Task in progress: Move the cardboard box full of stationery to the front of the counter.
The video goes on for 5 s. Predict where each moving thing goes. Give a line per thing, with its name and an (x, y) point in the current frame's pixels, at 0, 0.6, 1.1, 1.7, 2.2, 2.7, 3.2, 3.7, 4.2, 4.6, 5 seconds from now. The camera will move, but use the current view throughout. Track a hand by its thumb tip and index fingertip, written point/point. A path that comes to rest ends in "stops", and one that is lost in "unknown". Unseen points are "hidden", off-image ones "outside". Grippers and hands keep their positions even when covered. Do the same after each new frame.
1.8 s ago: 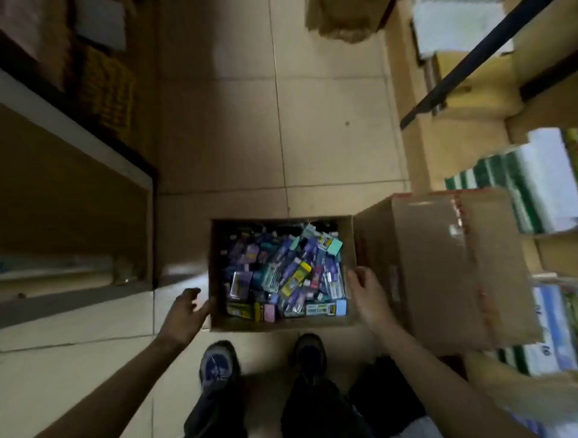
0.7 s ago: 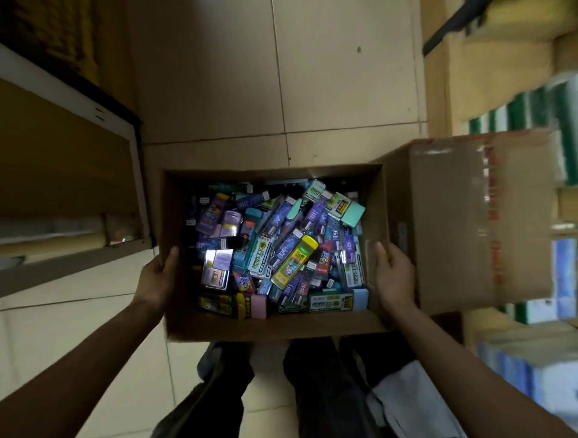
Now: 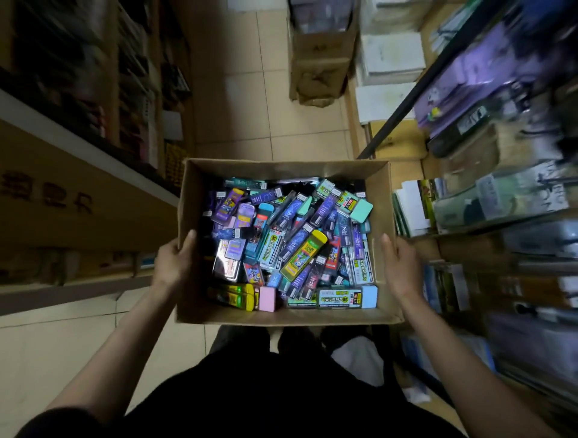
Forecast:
open cardboard box of stationery: (289, 242) (259, 67) outside outside outside outside outside outside outside outside outside
left hand: (193, 230)/(201, 249) (158, 49)/(169, 86) outside outside outside outside outside outside outside outside outside
right hand: (385, 236)/(383, 256) (357, 55)/(354, 70) outside outside outside outside outside outside outside outside outside

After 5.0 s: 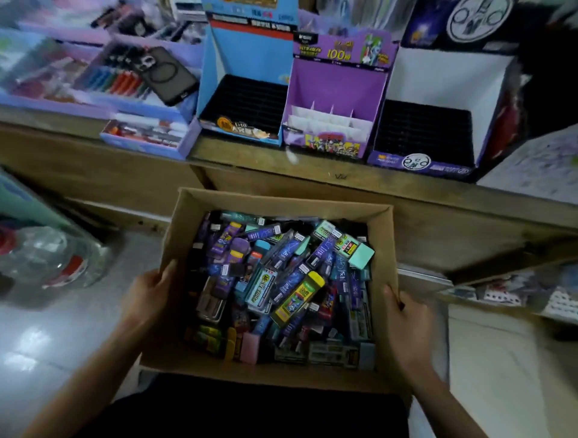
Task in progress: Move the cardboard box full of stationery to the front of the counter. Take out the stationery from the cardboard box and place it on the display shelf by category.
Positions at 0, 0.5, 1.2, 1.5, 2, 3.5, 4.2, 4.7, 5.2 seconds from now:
open cardboard box of stationery: (278, 289) (279, 276) (279, 269) (276, 268) stops
yellow pencil lead case: (298, 297) (298, 297) (298, 297) (298, 297) (298, 297) (286, 285) (313, 253) (302, 248) (303, 219)
purple pencil lead case with yellow label: (237, 253) (237, 253) (237, 253) (237, 253) (237, 253) (257, 247) (262, 257) (270, 257) (268, 236)
black-capped dark red lead case: hidden hidden hidden hidden hidden (297, 283) (310, 272) (305, 266) (331, 246)
black-capped blue-purple lead case: hidden hidden hidden hidden hidden hidden hidden (279, 276) (275, 253)
black-capped blue lead case: hidden hidden hidden hidden hidden hidden (267, 242) (277, 251) (272, 225)
left hand: (175, 258)/(179, 284) (205, 245)/(201, 265) (212, 241)/(209, 258) (218, 245)/(202, 230) (268, 267)/(264, 251) (260, 253)/(256, 237) (277, 251)/(274, 252) (297, 262)/(302, 248) (294, 238)/(298, 220)
right hand: (385, 287)/(381, 310) (370, 283)/(365, 305) (360, 275)/(356, 289) (364, 272)/(370, 263) (295, 278)/(315, 273) (286, 278)/(296, 277) (312, 251)/(314, 249) (302, 245)/(304, 242) (340, 215)/(336, 213)

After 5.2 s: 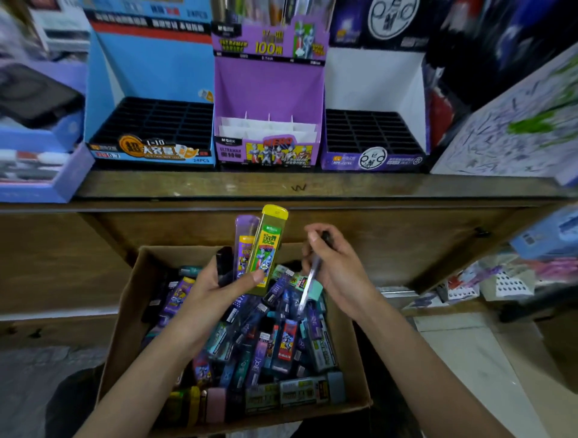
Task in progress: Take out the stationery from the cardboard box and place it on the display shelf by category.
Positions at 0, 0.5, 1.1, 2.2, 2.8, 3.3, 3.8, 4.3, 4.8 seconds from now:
yellow pencil lead case: (266, 248) (277, 116) (266, 116) (300, 145) (280, 87) (234, 84) (230, 93) stops
purple pencil lead case with yellow label: (245, 248) (253, 112) (243, 113) (276, 142) (193, 141) (135, 143) (168, 142) (234, 113) (256, 85)
black-capped dark red lead case: (311, 274) (379, 89) (334, 70) (339, 88) stops
black-capped blue-purple lead case: (237, 307) (252, 162) (246, 150) (281, 188) (191, 156) (121, 157) (151, 157) (174, 158) (162, 169)
black-capped blue lead case: (224, 266) (231, 138) (225, 131) (259, 166) (172, 174) (112, 173) (141, 171) (162, 171) (153, 189)
dark purple display box with black slots: (375, 113) (375, 113) (375, 113) (381, 128) (388, 118) stops
left hand: (260, 276)/(257, 252) (274, 145)/(272, 126) (262, 136)/(256, 122) (297, 169)/(290, 151) (204, 154)/(214, 153) (143, 154)/(159, 157) (175, 155)/(188, 156) (189, 153)/(209, 161) (176, 163)/(199, 175)
right hand: (308, 234)/(303, 233) (392, 54)/(390, 45) (341, 63)/(340, 40) (365, 139)/(366, 130) (288, 70)/(292, 69) (240, 74)/(244, 78) (214, 77)/(209, 82) (256, 68)/(252, 66) (266, 52)/(263, 41)

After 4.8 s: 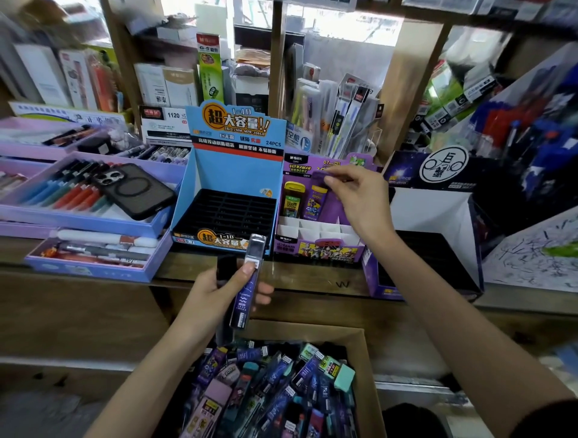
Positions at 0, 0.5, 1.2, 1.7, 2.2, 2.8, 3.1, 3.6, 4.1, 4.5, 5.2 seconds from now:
black-capped blue-purple lead case: (247, 282) (263, 279) (399, 230) (398, 208) (390, 211) stops
black-capped blue lead case: (226, 284) (241, 282) (312, 286) (308, 284) (319, 275) (387, 255) (443, 202) (410, 212) stops
left hand: (249, 266)/(262, 272) (266, 264)/(276, 269) (341, 250)/(345, 259) (327, 252)/(328, 255) (325, 244)/(337, 244) (414, 242)/(400, 227) (368, 244)/(348, 217) (369, 251)/(354, 241) (352, 265)/(347, 254) (265, 381)/(266, 371) (287, 396)/(266, 363)
right hand: (327, 177)/(325, 168) (327, 203)/(336, 189) (409, 209)/(414, 208) (404, 198)/(402, 182) (396, 202)/(395, 199) (409, 220)/(413, 217) (463, 183)/(462, 177) (421, 195)/(418, 188) (421, 205)/(421, 210) (364, 364)/(356, 359) (297, 368)/(304, 376)

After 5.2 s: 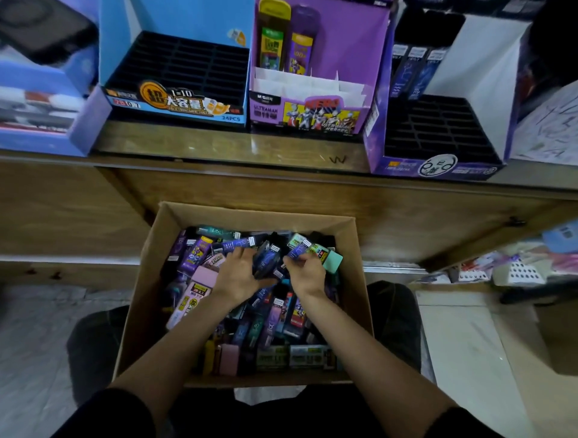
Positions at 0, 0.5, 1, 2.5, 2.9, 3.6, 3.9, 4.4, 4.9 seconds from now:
black-capped blue-purple lead case: (297, 251) (293, 248) (295, 254) (440, 277) hidden outside outside stops
black-capped purple and teal lead case: hidden hidden hidden (343, 231) (418, 125) (436, 88) (455, 99) (499, 97) (534, 30)
black-capped blue lead case: hidden hidden hidden (304, 211) (344, 112) (351, 92) (371, 104) (400, 107) (393, 112)
black-capped dark teal lead case: hidden hidden hidden hidden hidden hidden (369, 82) (379, 84) (390, 86)
left hand: (276, 279)/(254, 252) (261, 270)/(246, 256) (269, 276)/(252, 260) (324, 236)/(322, 226) (367, 145)/(365, 126) (378, 123)/(373, 115) (392, 131)/(388, 119) (417, 131)/(412, 119) (385, 89)/(387, 133)
right hand: (285, 255)/(293, 262) (287, 268)/(295, 264) (288, 280)/(292, 272) (352, 229)/(351, 222) (511, 69)/(529, 60) (456, 60)/(457, 52) (464, 65)/(458, 79) (451, 92)/(463, 89) (511, 34)/(516, 22)

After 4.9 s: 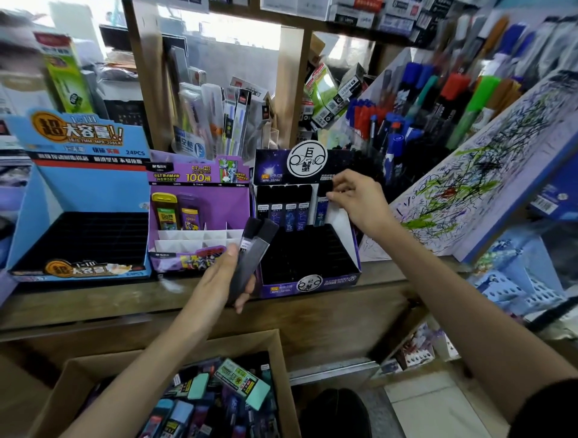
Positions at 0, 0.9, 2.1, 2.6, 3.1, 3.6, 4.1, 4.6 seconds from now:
black-capped blue lead case: (253, 258) (251, 247) (331, 203) (329, 206) hidden hidden hidden hidden
black-capped dark teal lead case: (247, 242) (224, 237) (230, 252) (234, 254) (251, 242) (280, 204) (267, 210) (263, 218)
left hand: (240, 246)/(255, 272) (258, 257)/(248, 251) (227, 245)/(235, 252) (231, 248)/(241, 253) (250, 237)/(258, 244) (230, 242)/(216, 218) (217, 260)/(210, 244) (200, 281)/(201, 264)
right hand: (329, 193)/(330, 185) (286, 207)/(284, 220) (334, 188)/(334, 179) (332, 192)/(334, 183) (302, 192)/(301, 193) (288, 183)/(291, 181) (270, 203)/(270, 194) (274, 204)/(275, 202)

